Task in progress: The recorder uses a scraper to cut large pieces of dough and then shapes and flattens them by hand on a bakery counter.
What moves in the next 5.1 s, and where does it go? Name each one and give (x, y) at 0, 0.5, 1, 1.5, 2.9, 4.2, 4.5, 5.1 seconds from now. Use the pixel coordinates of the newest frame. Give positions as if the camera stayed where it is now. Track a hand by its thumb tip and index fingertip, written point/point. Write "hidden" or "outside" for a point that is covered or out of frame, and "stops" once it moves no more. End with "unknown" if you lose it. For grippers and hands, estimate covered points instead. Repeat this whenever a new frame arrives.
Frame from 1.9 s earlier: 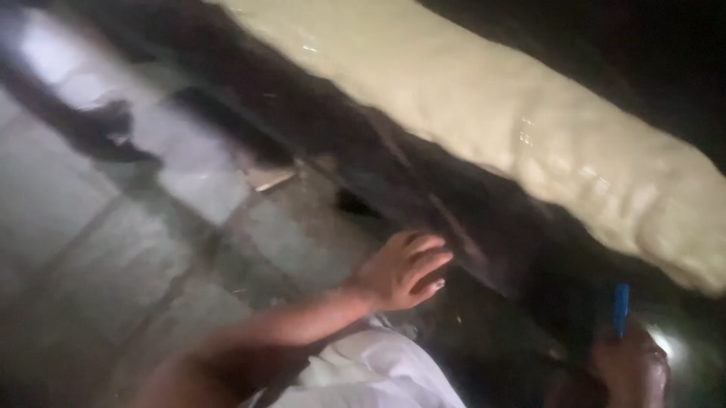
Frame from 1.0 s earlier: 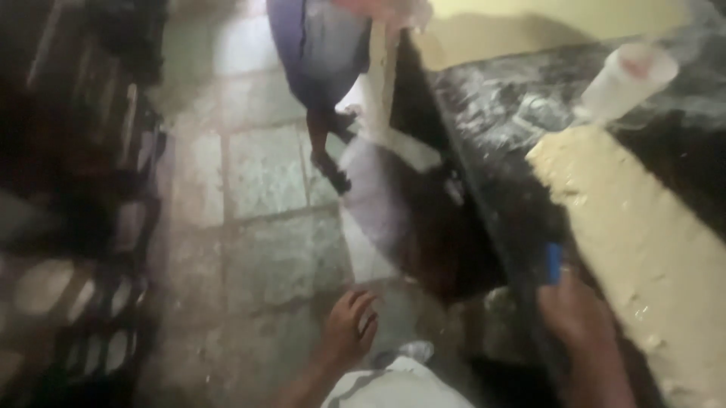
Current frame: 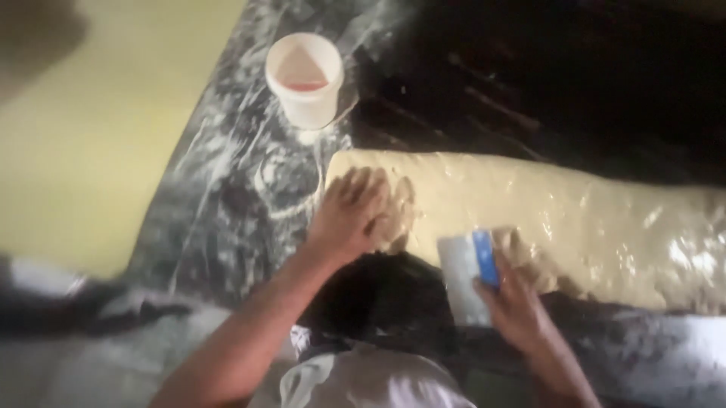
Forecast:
blue-handled dough scraper: (468, 275) (466, 107) (452, 170) (446, 193) (580, 367) (595, 340) (592, 345) (474, 253)
long log of dough: (556, 229) (556, 229) (556, 229) (556, 229) (556, 229) (556, 229) (556, 229) (647, 235)
square dough piece: hidden hidden hidden (364, 190) (366, 193) hidden outside outside
left hand: (384, 210)/(378, 168) (393, 191)/(400, 155) (392, 202)/(397, 163) (386, 201)/(394, 165) (403, 170)/(397, 153) unknown
right hand: (477, 275)/(495, 238) (455, 137)/(479, 81) (450, 165)/(457, 127) (446, 181)/(448, 158) (584, 377)/(625, 355) (607, 350)/(638, 342) (601, 356)/(615, 356) (482, 270)/(486, 259)

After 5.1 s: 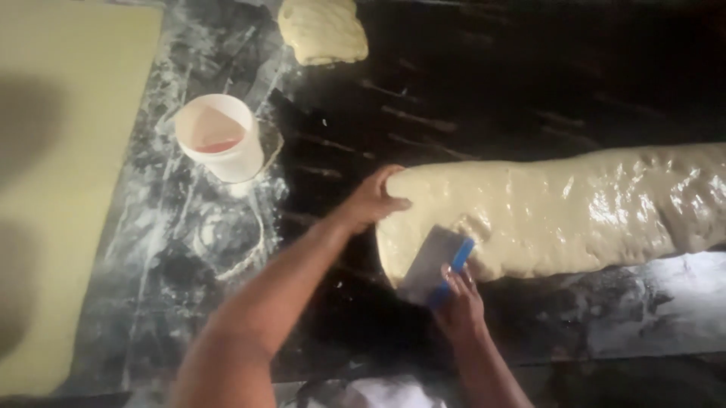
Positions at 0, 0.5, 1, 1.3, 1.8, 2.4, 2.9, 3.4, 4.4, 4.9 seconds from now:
blue-handled dough scraper: (436, 266) (445, 284) (491, 329) (533, 316) (524, 303) (442, 170) (374, 151) (387, 174) (564, 304) (558, 298)
long log of dough: (573, 213) (557, 206) (548, 218) stops
square dough piece: hidden hidden hidden hidden hidden hidden hidden hidden (349, 264) (384, 278)
left hand: (411, 205)/(406, 171) (375, 154)/(377, 115) (362, 213)/(341, 156) (417, 256)/(405, 203) (458, 238)/(442, 186) (378, 243)/(365, 198) (374, 244)/(363, 199) (359, 242)/(357, 199) (364, 243)/(368, 204) (407, 265)/(424, 237)
right hand: (446, 280)/(448, 269) (451, 275)/(431, 275) (500, 347)/(503, 332) (536, 333)/(538, 312) (536, 318)/(542, 295) (441, 189)/(468, 124) (394, 172)/(389, 130) (396, 192)/(396, 158) (565, 310)/(603, 292) (564, 305)/(603, 286)

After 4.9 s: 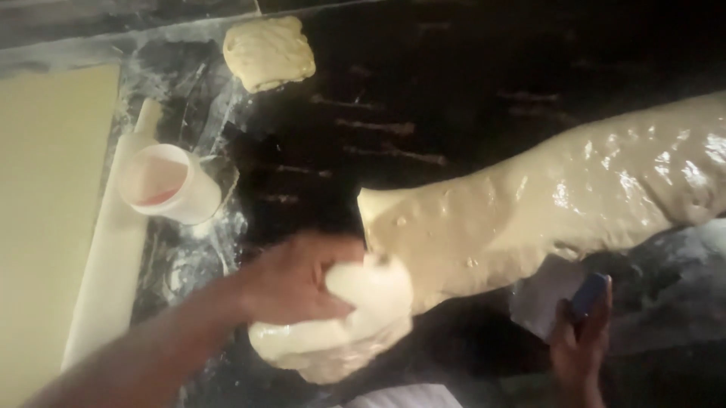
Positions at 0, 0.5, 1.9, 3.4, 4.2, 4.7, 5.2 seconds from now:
blue-handled dough scraper: (556, 299) (563, 310) (431, 302) (565, 297) (419, 167) (442, 210) (460, 268)
square dough piece: (337, 317) (360, 14) (346, 42) stops
left hand: (349, 306)/(369, 271) outside (362, 204)/(353, 171) (484, 230)/(458, 188) (404, 237)/(383, 196) stops
right hand: (563, 306)/(603, 281) (566, 316)/(612, 293) (427, 314)/(441, 287) (568, 292)/(573, 264) (427, 189)/(427, 143) (446, 219)/(441, 181) (464, 265)/(461, 224)

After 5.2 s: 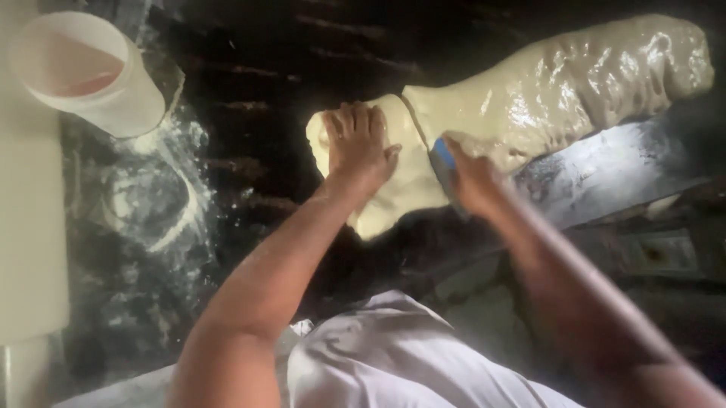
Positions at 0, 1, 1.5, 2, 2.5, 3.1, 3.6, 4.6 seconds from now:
blue-handled dough scraper: (446, 172) (545, 184) (536, 187) (541, 206) (529, 204) (542, 121) (469, 241) (447, 65)
long log of dough: (556, 96) (556, 96) (556, 96) (556, 96) (556, 96) (619, 73) (546, 94) (613, 82)
square dough piece: (380, 168) (376, 196) (503, 96) outside outside stops
left hand: (397, 144)/(373, 101) (390, 182)/(385, 131) (534, 14)/outside outside (409, 92)/(392, 76) (489, 65)/(481, 38) (375, 124)/(361, 101) (446, 111)/(417, 91)
right hand: (451, 168)/(445, 131) (552, 182)/(576, 163) (543, 190)/(563, 167) (546, 204)/(571, 184) (539, 210)/(541, 204) (550, 118)/(537, 107) (485, 237)/(484, 231) (459, 84)/(463, 40)

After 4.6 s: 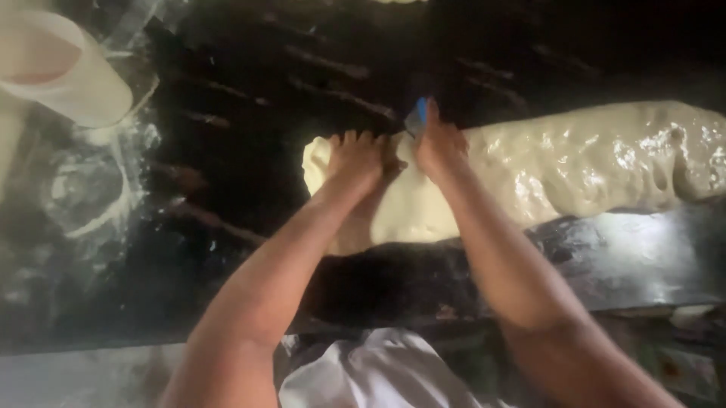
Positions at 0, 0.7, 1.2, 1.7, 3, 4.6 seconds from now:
blue-handled dough scraper: (417, 119) (454, 170) (461, 202) (490, 277) (555, 268) (427, 274)
long log of dough: (522, 172) (522, 172) (522, 172) (522, 172) (522, 172) (541, 178)
square dough piece: hidden (384, 196) (384, 196) (386, 209) hidden outside
left hand: (404, 164)/(383, 139) (401, 169)/(393, 140) (404, 166)/(398, 131) (394, 158)/(406, 137) unknown
right hand: (427, 140)/(436, 98) (447, 159)/(440, 131) (462, 205)/(451, 177) (496, 276)/(527, 256) (559, 268)/(591, 254) (461, 273)/(464, 272)

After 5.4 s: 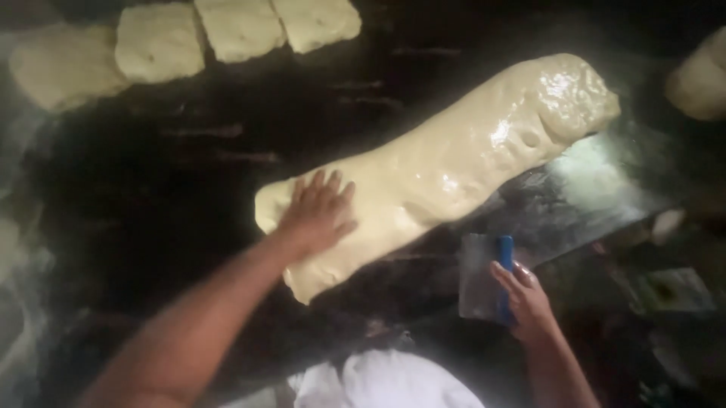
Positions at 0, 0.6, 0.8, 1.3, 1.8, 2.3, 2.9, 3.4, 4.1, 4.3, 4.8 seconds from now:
blue-handled dough scraper: (487, 278) (446, 215) (401, 185) (337, 145) (359, 167) (372, 217) (519, 234) (516, 234) (513, 245) (509, 244) (426, 235)
long log of dough: (448, 168) (448, 168) (448, 168) (448, 168) (448, 168) (448, 168) (448, 168) (448, 168) (448, 168) (448, 168) (480, 145)
square dough piece: hidden hidden hidden hidden (308, 237) (308, 237) (333, 248) (374, 257) (378, 5) stops
left hand: (359, 224)/(353, 185) (401, 220)/(390, 185) (363, 217)/(351, 183) (341, 224)/(324, 183) (339, 234)/(324, 195) (341, 228)/(330, 197) (337, 215)/(331, 187) (397, 230)/(398, 203) (410, 52)/(405, 47) (404, 93)/(397, 84) (379, 182)/(361, 150)
right hand: (499, 276)/(499, 264) (451, 210)/(456, 174) (407, 181)/(413, 125) (348, 159)/(343, 119) (365, 183)/(362, 146) (384, 225)/(366, 196) (521, 232)/(550, 209) (524, 232)/(554, 210) (518, 245)/(551, 225) (515, 243)/(539, 228) (446, 231)/(437, 226)

